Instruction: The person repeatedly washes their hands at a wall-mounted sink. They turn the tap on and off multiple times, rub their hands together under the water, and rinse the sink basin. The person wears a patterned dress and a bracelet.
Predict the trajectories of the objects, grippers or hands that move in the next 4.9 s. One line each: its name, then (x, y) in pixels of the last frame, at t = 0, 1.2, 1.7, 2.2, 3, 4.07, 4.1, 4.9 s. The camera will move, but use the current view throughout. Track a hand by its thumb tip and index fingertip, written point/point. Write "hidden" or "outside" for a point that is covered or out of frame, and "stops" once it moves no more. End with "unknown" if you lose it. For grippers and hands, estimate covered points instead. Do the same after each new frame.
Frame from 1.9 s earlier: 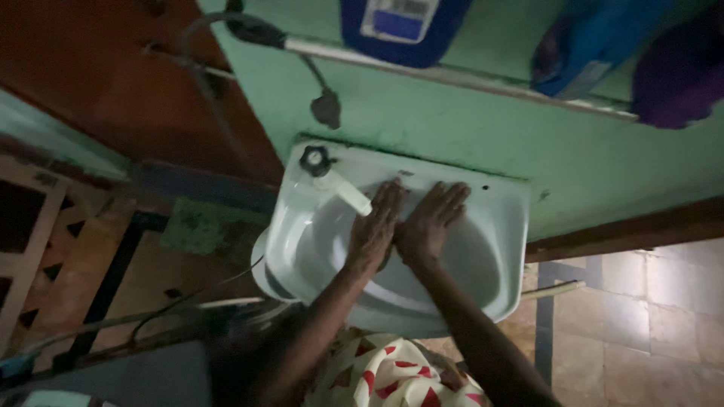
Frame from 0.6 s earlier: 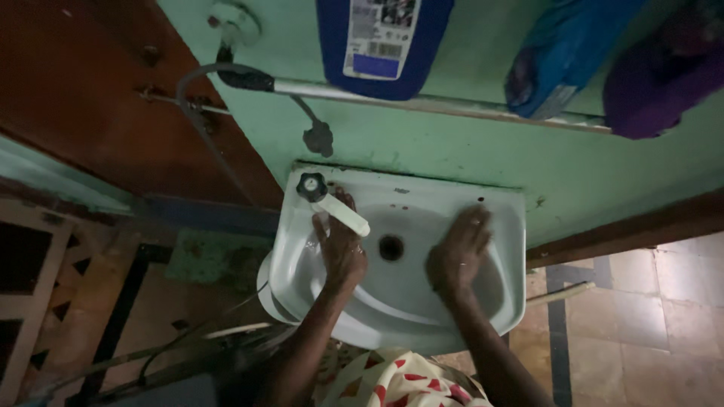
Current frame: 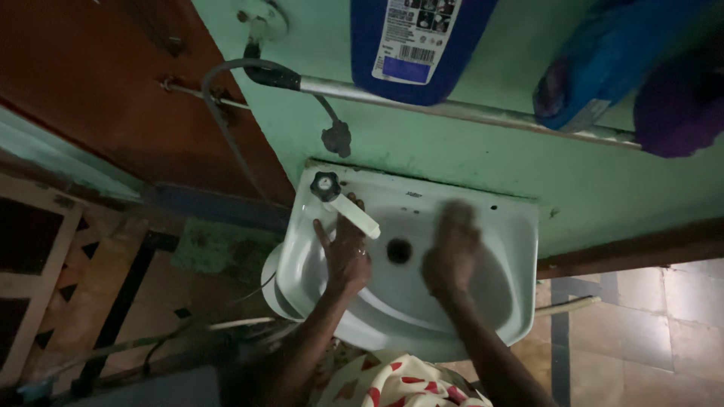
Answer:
left hand: (358, 248)/(357, 205) (349, 242)/(355, 202) (370, 233)/(379, 202) (364, 236)/(369, 202) (327, 266)/(315, 214) (333, 290)/(317, 250) (333, 293)/(318, 255) (373, 302)/(368, 294)
right hand: (442, 252)/(453, 204) (455, 244)/(480, 213) (453, 251)/(468, 208) (438, 247)/(442, 206) (457, 250)/(463, 209) (484, 328)/(486, 293) (484, 331)/(482, 299) (438, 337)/(426, 310)

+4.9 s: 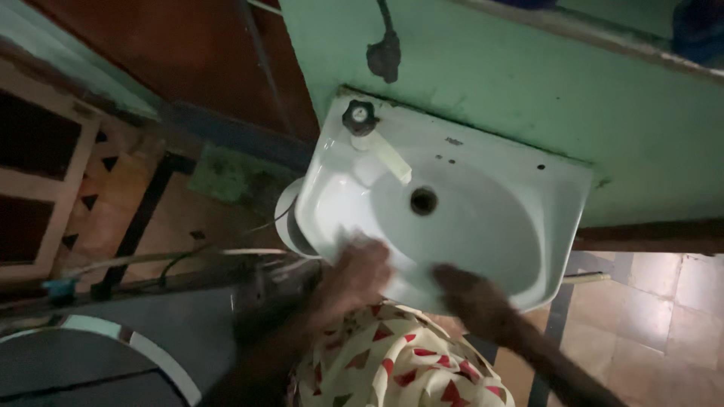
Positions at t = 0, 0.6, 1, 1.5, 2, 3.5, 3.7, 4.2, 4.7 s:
left hand: (379, 261)/(375, 253) (355, 245)/(341, 226) (351, 244)/(339, 224) (350, 239)/(343, 216) (346, 239)/(340, 216) (403, 273)/(394, 266) (368, 257)/(358, 244) (344, 232)/(341, 186) (347, 225)/(335, 178)
right hand: (444, 305)/(435, 277) (379, 263)/(363, 233) (373, 235)/(365, 202) (369, 227)/(356, 202) (382, 233)/(375, 202) (424, 281)/(424, 267) (452, 296)/(448, 269) (369, 285)/(363, 249) (447, 306)/(423, 270)

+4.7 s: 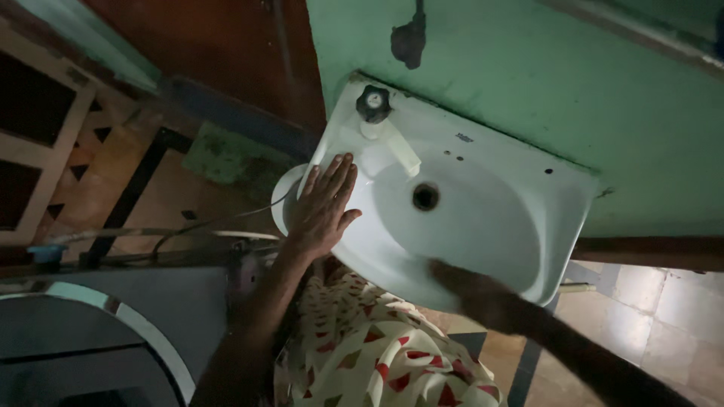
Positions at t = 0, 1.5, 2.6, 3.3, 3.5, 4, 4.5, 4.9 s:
left hand: (361, 215)/(352, 165) (364, 219)/(351, 169) (419, 242)/(387, 190) (399, 216)/(415, 170) (438, 233)/(425, 181) (411, 218)/(418, 169) (391, 224)/(394, 182) (373, 217)/(369, 183)
right hand: (454, 304)/(432, 266) (378, 252)/(379, 224) (469, 295)/(476, 272) (475, 288)/(478, 283) (470, 289)/(476, 286) (479, 285)/(481, 280) (488, 244)/(490, 238) (389, 179)/(392, 173)

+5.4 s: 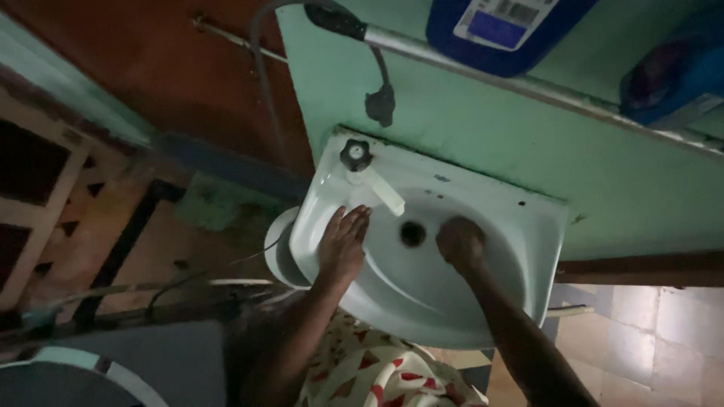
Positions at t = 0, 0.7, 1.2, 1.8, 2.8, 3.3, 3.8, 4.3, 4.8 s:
left hand: (360, 249)/(365, 216) (360, 246)/(365, 213) (360, 247)/(366, 214) (357, 245)/(369, 216) (413, 291)/(402, 247) (391, 276)/(380, 241) (440, 295)/(439, 262) (452, 296)/(447, 265) (372, 270)/(371, 240)
right hand: (438, 229)/(444, 230) (429, 257)/(435, 256) (386, 231)/(388, 226) (363, 278)/(364, 268) (440, 298)/(444, 292) (444, 295)/(448, 287) (475, 274)/(468, 263) stops

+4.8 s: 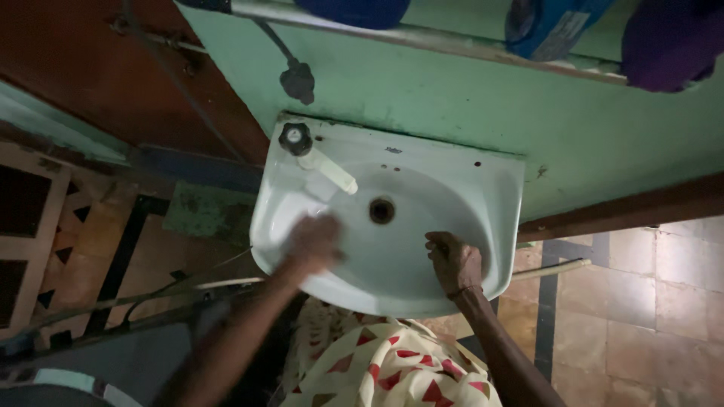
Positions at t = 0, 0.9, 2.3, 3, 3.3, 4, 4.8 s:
left hand: (342, 255)/(339, 225) (342, 249)/(334, 208) (330, 198)/(348, 183) (324, 198)/(328, 183) (314, 189)/(332, 179) (315, 204)/(338, 192) (325, 212)/(315, 195)
right hand: (437, 245)/(430, 234) (406, 239)/(396, 234) (360, 163)/(347, 157) (364, 189)/(357, 187) (339, 172)/(334, 169) (296, 181)/(320, 163) (293, 173)/(322, 176)

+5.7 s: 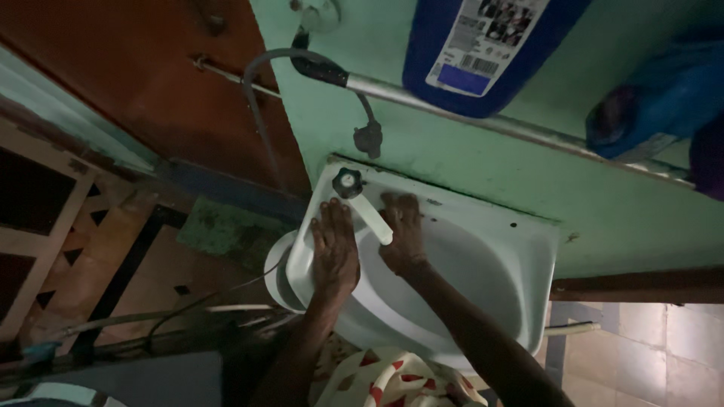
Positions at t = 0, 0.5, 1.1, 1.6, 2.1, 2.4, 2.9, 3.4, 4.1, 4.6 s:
left hand: (347, 247)/(340, 207) (348, 249)/(340, 207) (348, 245)/(341, 205) (354, 249)/(343, 202) (359, 252)/(341, 201) (347, 261)/(344, 204) (413, 307)/(394, 258) (389, 317)/(372, 303) (408, 328)/(406, 296) (367, 311)/(365, 312)
right hand: (389, 233)/(383, 211) (479, 261)/(497, 233) (385, 237)/(383, 204) (501, 284)/(509, 244) (492, 273)/(521, 233) (491, 310)/(498, 268) (414, 333)/(412, 316) (448, 353)/(438, 319) (423, 339)/(417, 308) (453, 341)/(448, 324)

